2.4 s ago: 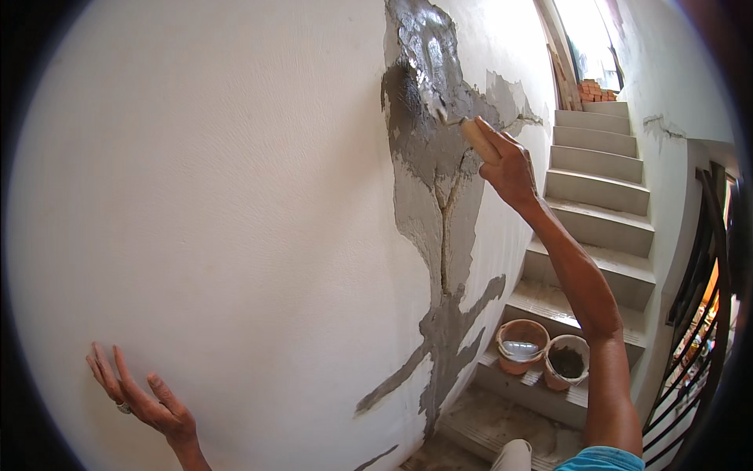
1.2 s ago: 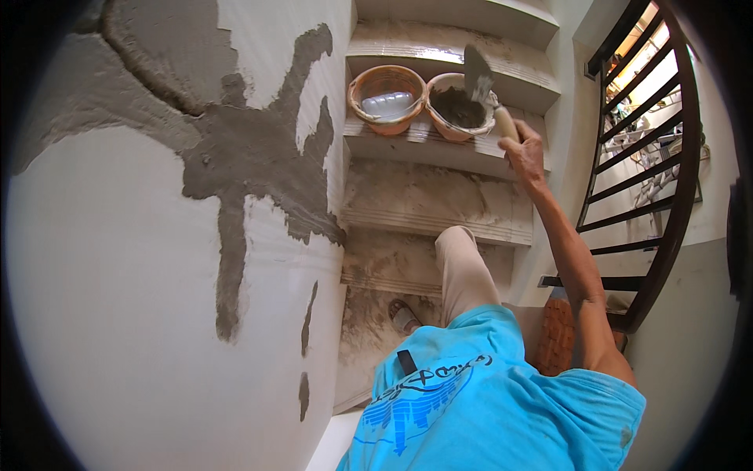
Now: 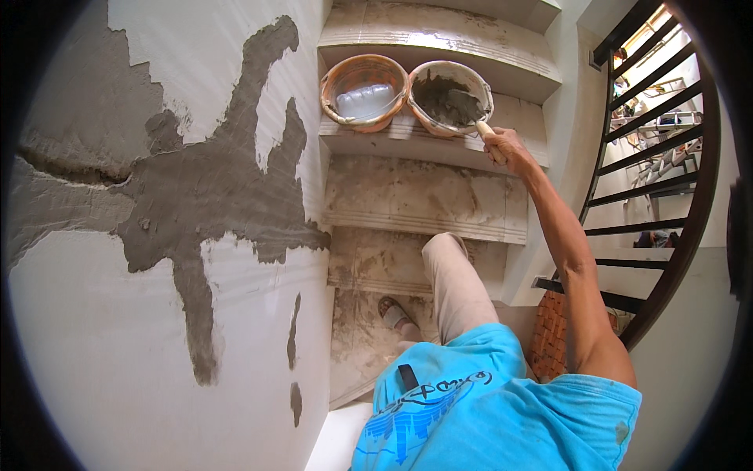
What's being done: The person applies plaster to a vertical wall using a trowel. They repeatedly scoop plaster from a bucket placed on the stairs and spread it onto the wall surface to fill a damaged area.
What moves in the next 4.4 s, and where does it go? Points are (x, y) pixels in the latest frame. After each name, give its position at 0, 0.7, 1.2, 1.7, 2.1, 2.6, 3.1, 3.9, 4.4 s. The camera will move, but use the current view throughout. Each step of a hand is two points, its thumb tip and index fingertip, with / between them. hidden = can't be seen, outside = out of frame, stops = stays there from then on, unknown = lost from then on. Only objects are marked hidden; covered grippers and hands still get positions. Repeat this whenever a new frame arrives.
metal trowel with wooden handle: (473, 118) (468, 98) (470, 97) (472, 106) (469, 103) (462, 107) (460, 106) (460, 110) (449, 109)
left hand: (176, 468)/outside (140, 438)/(116, 445) (134, 429)/(108, 439) stops
right hand: (487, 137)/(484, 136) (487, 102)/(488, 104) (486, 97)/(490, 95) (485, 106)/(501, 117) (483, 107)/(499, 116) (479, 105)/(483, 108) (476, 117)/(483, 115) (474, 111)/(483, 118) (465, 109)/(469, 112)

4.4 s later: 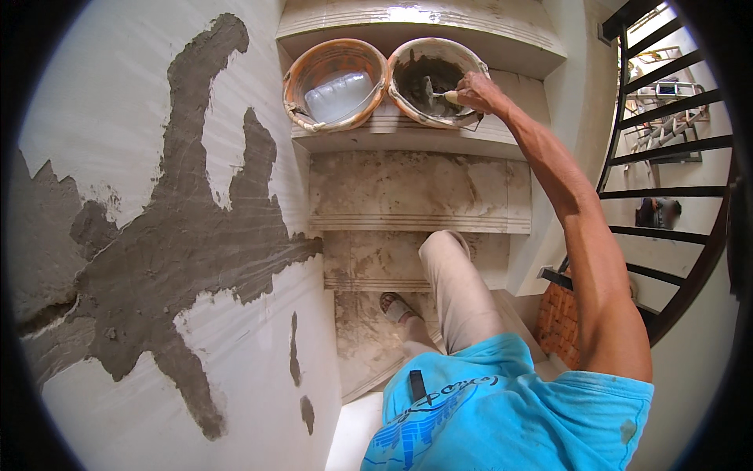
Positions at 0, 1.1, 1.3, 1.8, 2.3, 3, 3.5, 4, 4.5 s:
metal trowel with wooden handle: (438, 94) (429, 94) (430, 94) (442, 105) (253, 110) hidden hidden hidden hidden
right hand: (457, 93)/(461, 96) (458, 115)/(453, 111) (462, 113)/(451, 110) (475, 141)/(453, 125) (399, 238)/(315, 150) unknown

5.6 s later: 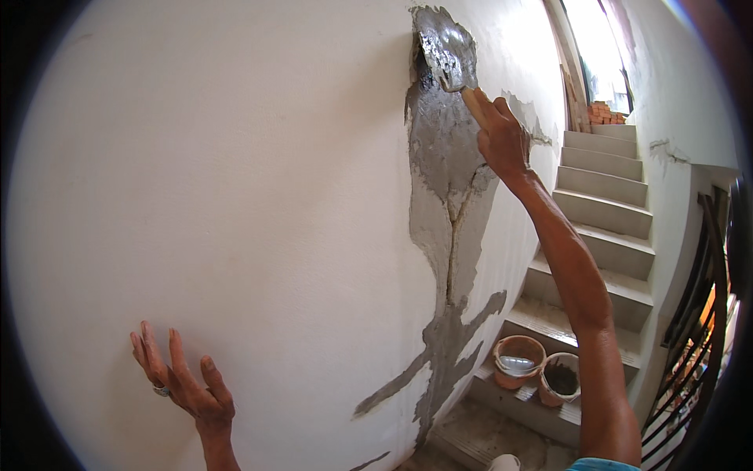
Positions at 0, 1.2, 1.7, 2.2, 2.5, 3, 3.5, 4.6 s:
metal trowel with wooden handle: (452, 85) (451, 104) (450, 73) (455, 118) (460, 141) (460, 54) (462, 75) (447, 104)
right hand: (490, 130)/(478, 92) (493, 144)/(476, 109) (494, 112)/(477, 73) (502, 153)/(484, 117) (505, 174)/(493, 136) (486, 89)/(473, 52) (496, 116)/(484, 78) (490, 146)/(477, 111)

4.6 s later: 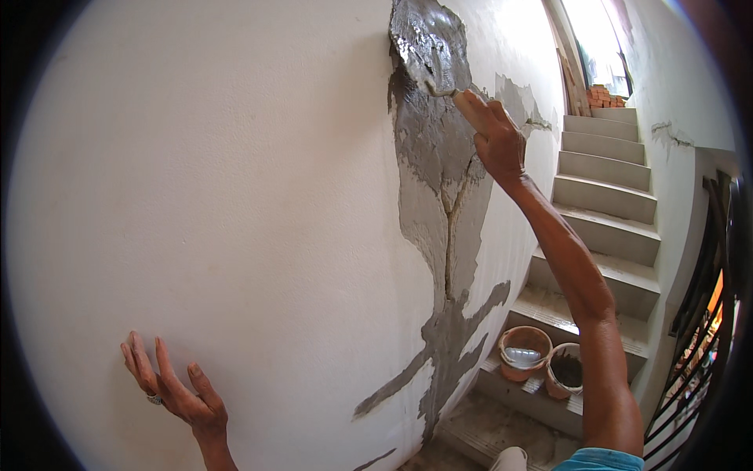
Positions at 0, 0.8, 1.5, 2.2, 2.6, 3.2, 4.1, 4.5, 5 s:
metal trowel with wooden handle: (438, 89) (437, 81) (454, 128) (452, 160) (441, 162) (431, 167) (450, 192) (434, 138) (442, 124)
right hand: (486, 132)/(470, 95) (485, 123)/(469, 81) (508, 167)/(490, 128) (506, 191)/(489, 156) (497, 189)/(475, 156) (481, 205)/(463, 174) (496, 222)/(480, 192) (482, 179)/(465, 142) (488, 169)/(475, 127)

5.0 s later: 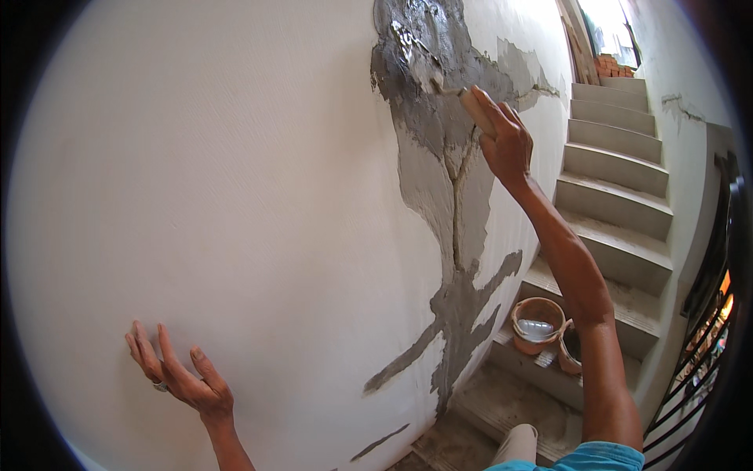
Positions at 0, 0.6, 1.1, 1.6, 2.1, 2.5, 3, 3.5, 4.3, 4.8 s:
metal trowel with wooden handle: (441, 87) (444, 111) (448, 175) (434, 159) (445, 143) (451, 193) (429, 162) (443, 121) (459, 72) (461, 55)
right hand: (493, 133)/(476, 89) (499, 147)/(479, 106) (502, 194)/(481, 164) (476, 199)/(461, 164) (490, 192)/(478, 147) (498, 224)/(481, 189) (483, 197)/(462, 164) (485, 172)/(476, 126) (488, 119)/(485, 79) (486, 100)/(485, 59)

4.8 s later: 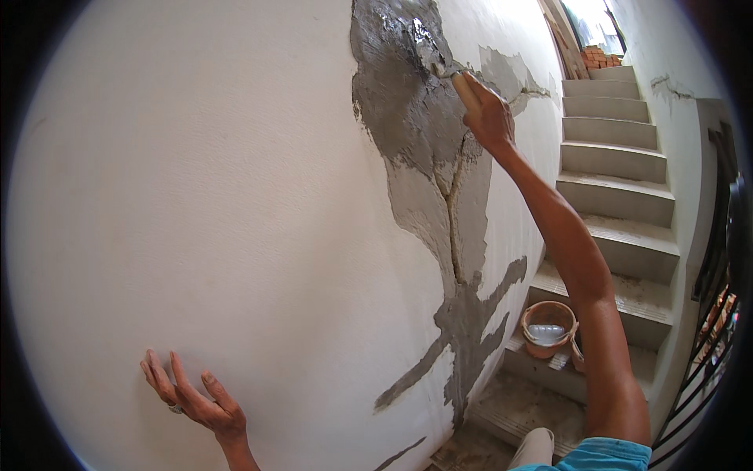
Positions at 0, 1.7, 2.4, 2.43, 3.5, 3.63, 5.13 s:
metal trowel with wooden handle: (441, 71) (434, 80) (446, 136) (448, 129) (438, 87) (429, 122) (454, 119)
right hand: (470, 113)/(465, 72) (456, 120)/(450, 78) (489, 180)/(473, 135) (490, 175)/(475, 129) (474, 127)/(461, 88) (479, 159)/(461, 117) (481, 163)/(475, 121)

